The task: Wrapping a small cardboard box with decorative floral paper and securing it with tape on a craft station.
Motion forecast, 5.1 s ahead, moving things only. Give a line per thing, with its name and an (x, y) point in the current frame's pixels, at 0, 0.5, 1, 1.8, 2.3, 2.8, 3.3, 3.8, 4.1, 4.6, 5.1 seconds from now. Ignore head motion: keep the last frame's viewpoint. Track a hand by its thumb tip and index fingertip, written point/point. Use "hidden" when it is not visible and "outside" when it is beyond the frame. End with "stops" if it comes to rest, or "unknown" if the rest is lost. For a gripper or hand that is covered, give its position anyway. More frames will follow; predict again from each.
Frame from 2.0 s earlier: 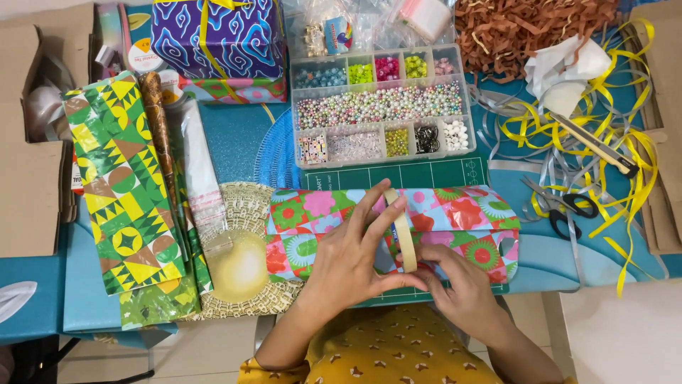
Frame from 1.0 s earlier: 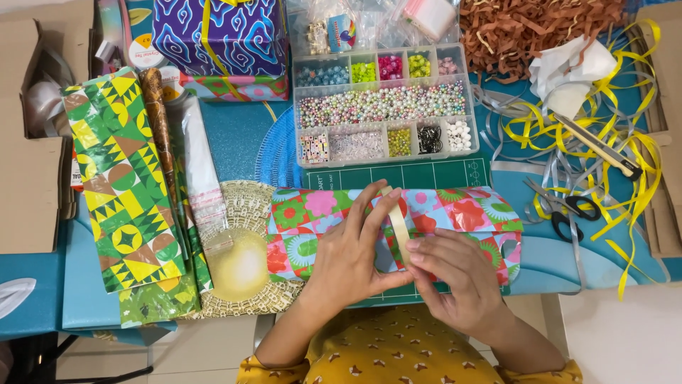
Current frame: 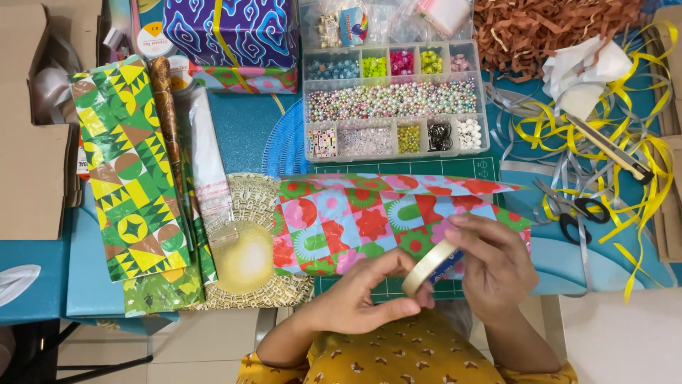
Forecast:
roll of clear tape: (434, 267) (427, 273) (423, 278) (424, 285) (426, 285) (421, 287) (444, 316) (440, 282) (440, 304) (427, 287) (414, 278)
left hand: (417, 300)/(419, 289) (406, 298)/(418, 308) (411, 300)/(408, 310) (401, 304)/(404, 317) (407, 305)/(406, 320) (401, 305)/(404, 321) outside/(459, 280) (439, 376)/(445, 260) (458, 364)/(453, 254) (432, 321)/(443, 254) (424, 309)/(438, 246)
right hand: (466, 241)/(449, 234) (459, 260)/(453, 260) (458, 265)/(444, 266) (451, 273)/(437, 277) (452, 278)/(438, 277) (450, 281)/(437, 277) (451, 273)/(454, 268) (455, 254)/(461, 272) (434, 266)/(441, 266) (450, 294)/(450, 277) (446, 277)/(449, 273)

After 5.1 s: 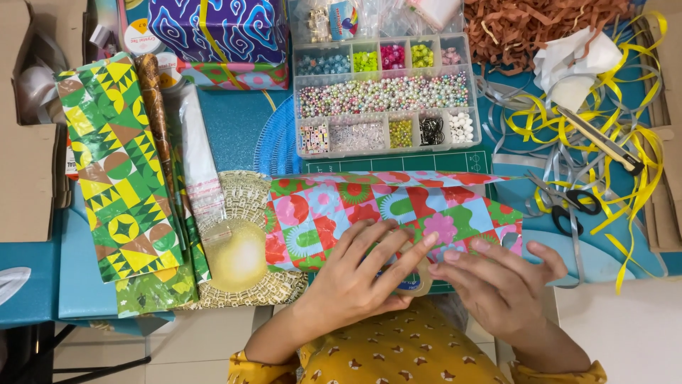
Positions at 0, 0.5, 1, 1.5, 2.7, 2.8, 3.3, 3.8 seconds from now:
roll of clear tape: (405, 272) (405, 276) (407, 283) (408, 286) (404, 317) (408, 321) (399, 325) (419, 323)
left hand: (415, 302)/(428, 240) (415, 312)/(430, 242) (420, 327)/(429, 244) (424, 330)/(433, 248) (426, 345)/(408, 280) (426, 345)/(419, 281) (432, 328)/(434, 267) (440, 342)/(458, 283)
right hand: (437, 271)/(440, 266) (439, 292)/(444, 275) (432, 289)/(435, 277) (440, 291)/(442, 272) (456, 303)/(462, 297) (456, 295)/(461, 291) (443, 255)/(451, 255) (508, 218)/(513, 207)

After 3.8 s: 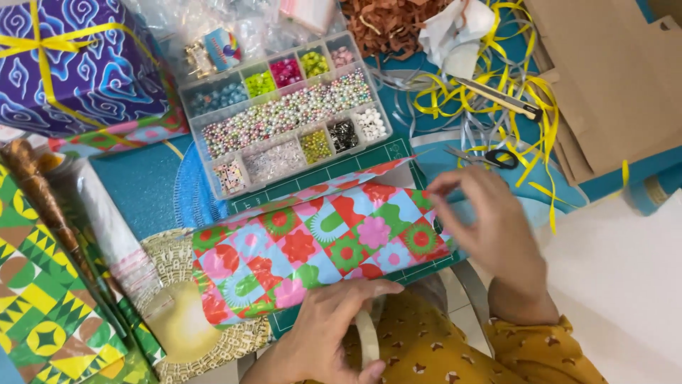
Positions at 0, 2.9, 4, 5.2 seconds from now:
roll of clear tape: (364, 343) (353, 320) (350, 344) (362, 332)
black-handled scissors: (482, 160) (541, 170) hidden (515, 282)
left hand: (386, 358)/(396, 287) (368, 326)/(380, 277) (370, 349)/(377, 287) (382, 337)/(384, 278)
right hand: (432, 202)/(434, 190) (536, 192)/(539, 168) unknown

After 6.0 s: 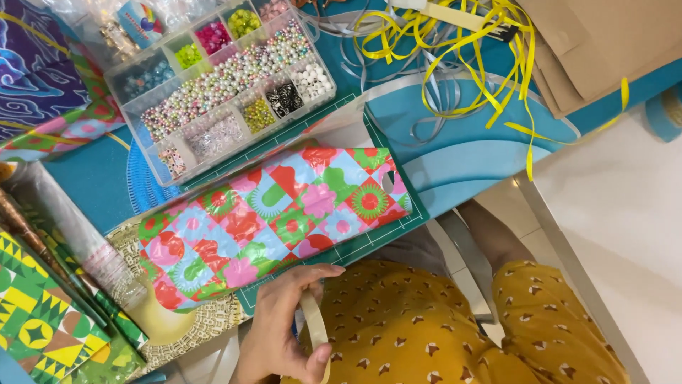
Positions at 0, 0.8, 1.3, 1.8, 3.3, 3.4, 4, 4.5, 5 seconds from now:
roll of clear tape: (313, 336) (302, 338) (258, 373) (230, 348) (215, 346) (217, 344) (228, 351) (232, 349) (218, 352)
black-handled scissors: hidden (618, 215) hidden hidden (505, 24) (512, 29) (346, 271) (333, 279) (444, 175)
silver ribbon strand: hidden (526, 228) (471, 124) outside hidden hidden hidden hidden hidden
left hand: (328, 341)/(338, 273) (323, 338)/(339, 270) (294, 351)/(316, 276) (269, 337)/(299, 264) (263, 329)/(291, 259) (266, 324)/(291, 255) (292, 325)/(299, 256) (297, 327)/(302, 258) (282, 331)/(296, 261)
right hand: (452, 177)/(454, 182) (575, 218)/(603, 213) unknown

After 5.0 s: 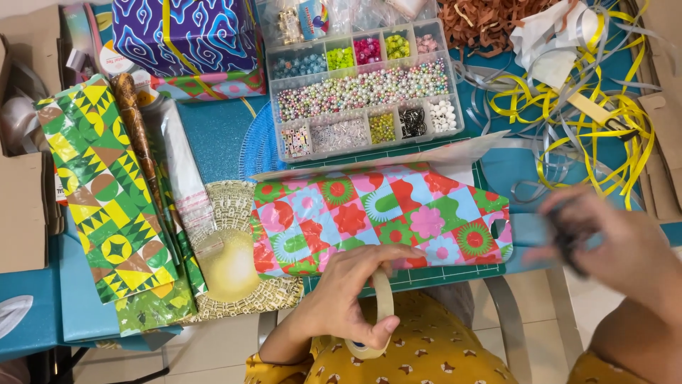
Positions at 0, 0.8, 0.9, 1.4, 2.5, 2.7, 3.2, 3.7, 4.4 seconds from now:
roll of clear tape: (376, 314) (527, 243) (603, 179) (590, 166) stops
black-handled scissors: (564, 229) (564, 192) stops
left hand: (398, 318)/(418, 259) (400, 362)/(332, 250) (384, 345)/(319, 253) (360, 294)/(375, 199) (405, 273)/(393, 190) (408, 267)/(390, 183) (404, 269)/(387, 184) (401, 249)/(375, 207) (401, 255)/(377, 211)
right hand: (528, 263)/(551, 212) (520, 275)/(516, 262) (560, 212)/(577, 197) (447, 264)/(445, 179) (415, 282)/(376, 170) (415, 267)/(383, 167) (384, 164)/(386, 157) (396, 199)/(393, 198) (407, 221)/(396, 214)

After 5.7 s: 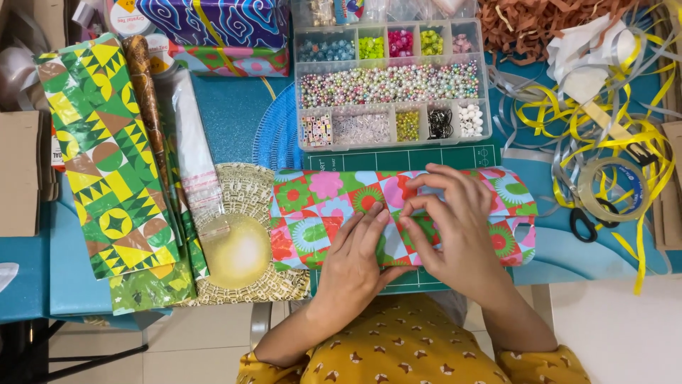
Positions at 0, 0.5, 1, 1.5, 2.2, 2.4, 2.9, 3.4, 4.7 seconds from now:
box in floral wrapping paper: (403, 218) (403, 218) (403, 217) (403, 217) (396, 221) (396, 217) (391, 219) (391, 217) (383, 215)
left hand: (419, 267)/(385, 216) (418, 267)/(386, 222) (416, 267)/(392, 222) (416, 266)/(393, 223) (261, 205)/(265, 174) (279, 204)/(274, 183) (276, 219)/(248, 192) (278, 208)/(251, 179) (467, 288)/(470, 225)
right hand: (406, 217)/(408, 216) (400, 209)/(407, 207) (397, 207)/(406, 204) (395, 208)/(427, 163) (540, 203)/(537, 181) (507, 196)/(527, 160) (491, 201)/(516, 156) (496, 201)/(526, 172) (485, 197)/(511, 172)

